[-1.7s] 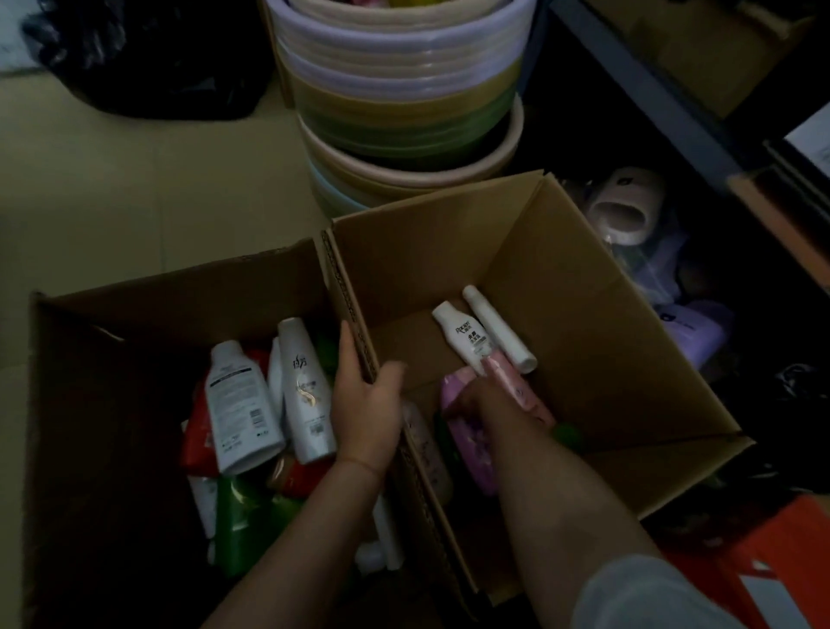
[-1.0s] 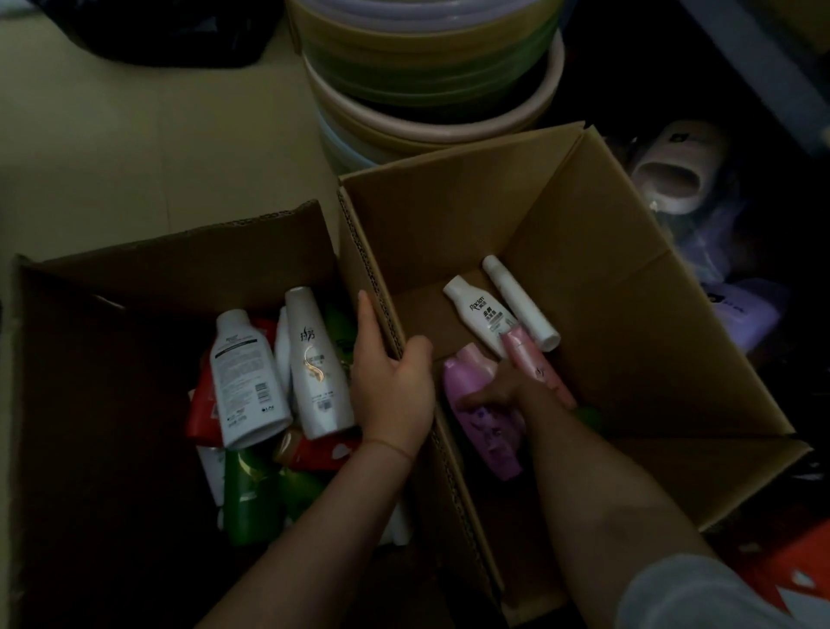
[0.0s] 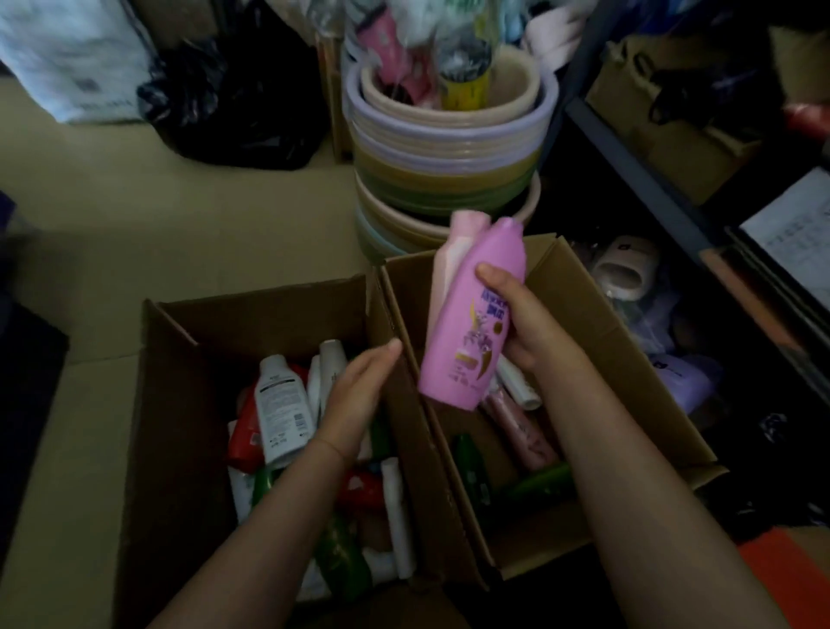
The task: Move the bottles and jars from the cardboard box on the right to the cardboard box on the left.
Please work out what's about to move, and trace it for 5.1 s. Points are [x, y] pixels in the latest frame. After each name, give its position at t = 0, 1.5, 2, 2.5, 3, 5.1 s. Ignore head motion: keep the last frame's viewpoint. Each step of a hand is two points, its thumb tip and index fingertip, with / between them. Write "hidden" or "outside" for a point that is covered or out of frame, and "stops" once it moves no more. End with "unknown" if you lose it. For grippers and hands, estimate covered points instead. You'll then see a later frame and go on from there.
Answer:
magenta shampoo bottle: [473, 318] [336, 385] stops
pale pink bottle: [453, 266] [229, 425] stops
white Rocien shampoo bottle: [479, 360] [479, 360] [472, 356] [481, 364] [463, 363] [282, 399]
white Rocien shampoo bottle: [516, 384] [516, 384] [510, 354] [497, 360] [485, 377] [367, 377]
glossy rose pink bottle: [521, 431] [521, 431] [521, 431] [521, 431] [521, 431] [475, 435]
left hand: [398, 342]/[404, 345] [428, 340]/[398, 312] [430, 343]/[407, 313] [431, 340]/[395, 314] [432, 335]/[398, 307] [441, 388]/[398, 342]
right hand: [472, 274]/[467, 277] [467, 383]/[497, 353] [479, 378]/[499, 349] [462, 380]/[500, 359] [453, 374]/[460, 366] [465, 435]/[470, 432]

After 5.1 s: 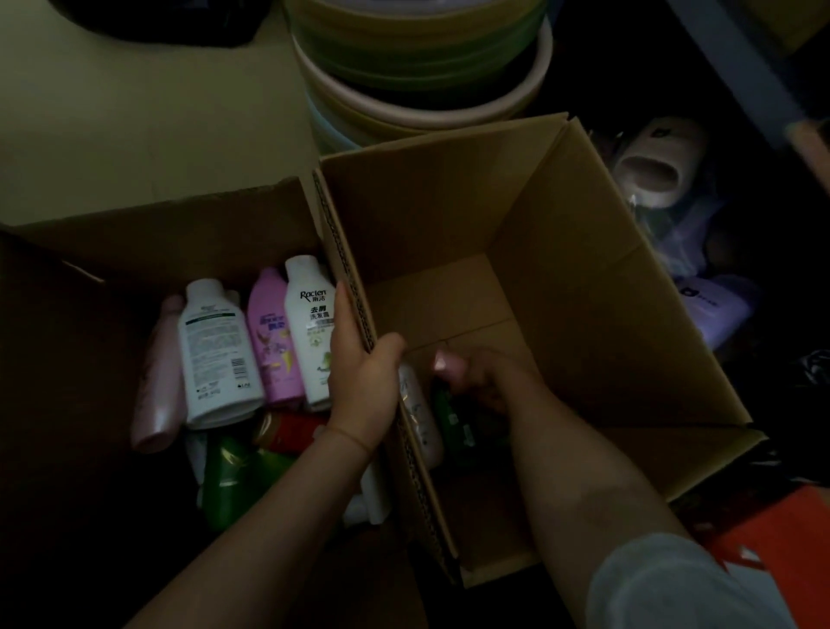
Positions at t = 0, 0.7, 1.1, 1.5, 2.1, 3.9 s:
glossy rose pink bottle: [460, 371] [275, 326] [284, 441] [318, 475] stops
beige shampoo bottle: [419, 415] [419, 415] [419, 415] [419, 415] [411, 408] [245, 347]
left hand: [400, 336]/[346, 274] [268, 279]/[279, 286] [264, 323]/[233, 308] [379, 339]/[365, 298] [373, 338]/[355, 292] [387, 322]/[349, 274]
right hand: [445, 378]/[452, 373] [331, 213]/[314, 218] [406, 273]/[398, 278] unknown

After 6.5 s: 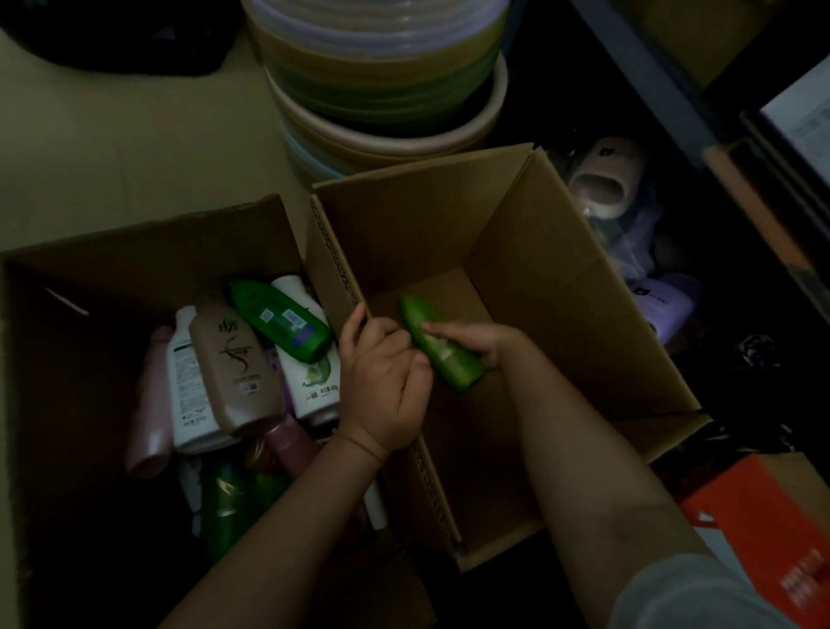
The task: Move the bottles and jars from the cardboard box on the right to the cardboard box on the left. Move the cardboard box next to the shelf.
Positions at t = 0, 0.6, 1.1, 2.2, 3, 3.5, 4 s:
open cardboard box with flaps: [201, 415] [201, 415] [197, 461] [207, 438] hidden hidden hidden
olive green bottle: [441, 342] [171, 318] stops
left hand: [414, 346]/[418, 367] [95, 358]/[60, 326] [49, 391]/[32, 391] [27, 480]/[18, 527] unknown
right hand: [421, 332]/[422, 348] [239, 276]/[242, 270] [309, 335]/[321, 275] [320, 385]/[336, 414] unknown

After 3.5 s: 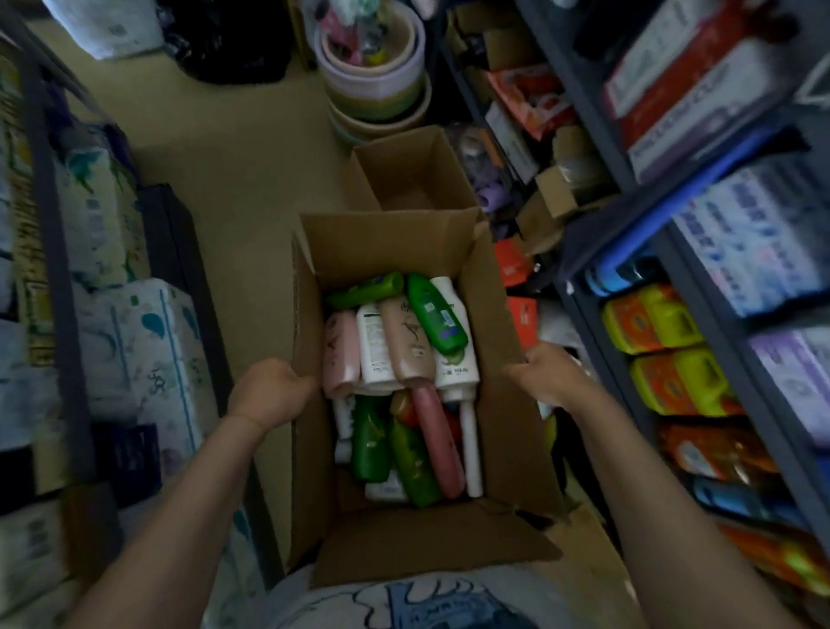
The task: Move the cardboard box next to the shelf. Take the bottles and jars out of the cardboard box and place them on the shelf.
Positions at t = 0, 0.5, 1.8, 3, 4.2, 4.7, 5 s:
open cardboard box with flaps: [409, 389] [570, 578] outside outside outside stops
dark green bottle: [436, 314] [436, 314] [436, 314] [671, 622] outside hidden hidden
left hand: [312, 376]/[298, 407] [490, 546]/[472, 563] outside outside unknown
right hand: [500, 366]/[517, 384] [681, 595]/[690, 609] outside outside/[690, 618] outside unknown

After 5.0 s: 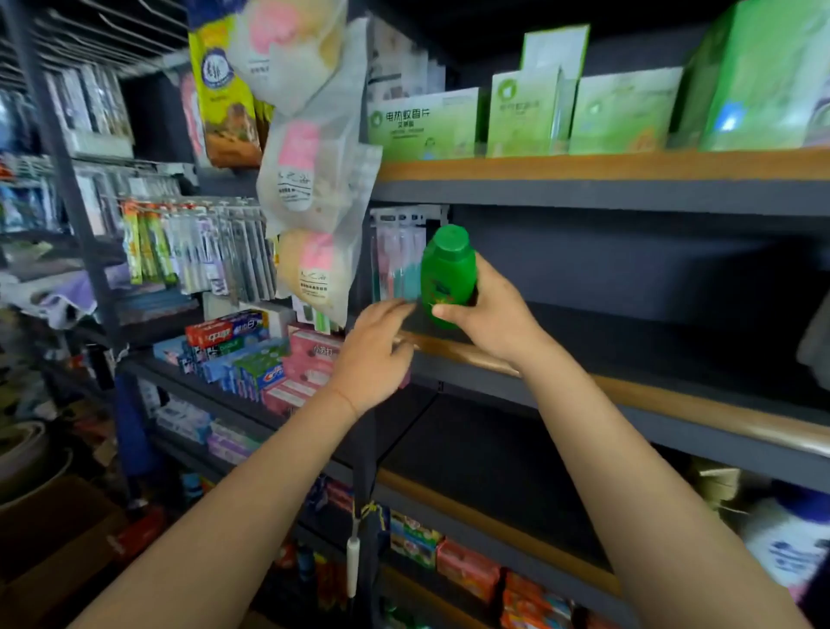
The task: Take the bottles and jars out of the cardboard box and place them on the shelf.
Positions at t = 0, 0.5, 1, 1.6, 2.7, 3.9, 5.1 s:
beige shampoo bottle: hidden hidden hidden hidden outside [368, 476] [447, 385]
left hand: [403, 343]/[412, 315] [438, 339]/[422, 327] [441, 329]/[422, 333] [416, 330]/[415, 326] outside [379, 452]/[375, 442] [402, 486]/[413, 469]
right hand: [431, 310]/[440, 263] [444, 286]/[457, 270] [444, 279]/[454, 265] [426, 266]/[435, 269] outside [364, 525]/[371, 483] [435, 400]/[448, 396]

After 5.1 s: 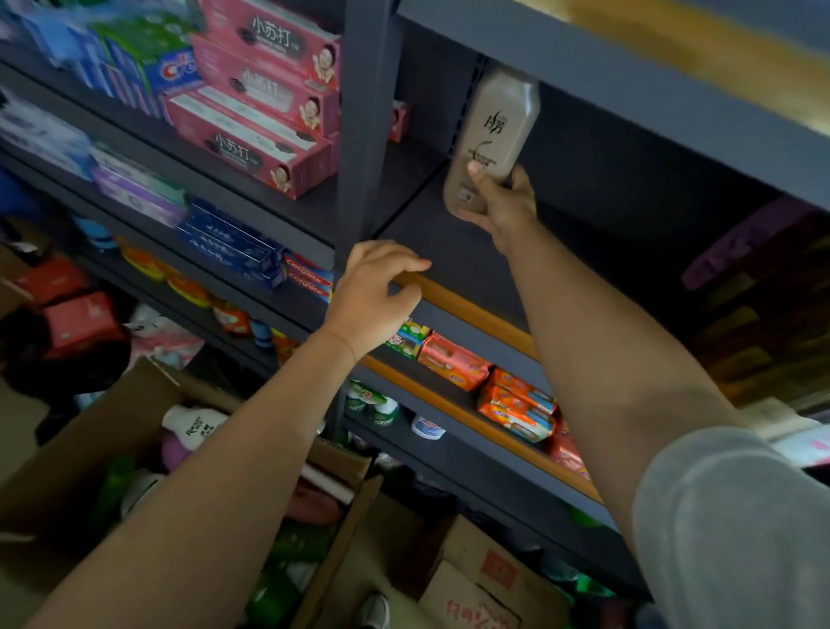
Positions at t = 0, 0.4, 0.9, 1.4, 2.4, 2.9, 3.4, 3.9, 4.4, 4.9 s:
white Rocien shampoo bottle: [143, 493] [143, 493] [143, 493] [138, 516] [232, 436] [487, 299] [513, 224] [551, 196] [547, 181] [540, 177]
left hand: [411, 282]/[427, 262] [409, 282]/[425, 248] [80, 600]/[3, 583] [84, 586]/outside [216, 363]/[236, 361] [493, 312]/[466, 266] [478, 306]/[459, 286] [471, 290]/[457, 286] stops
right hand: [467, 165]/[483, 164] [493, 183]/[491, 209] [201, 521]/[208, 528] [156, 516]/[176, 517] [233, 500]/[271, 414] [436, 365]/[459, 316] [494, 274]/[519, 248] [523, 223]/[545, 214] [523, 207]/[538, 201] [514, 202]/[530, 196]

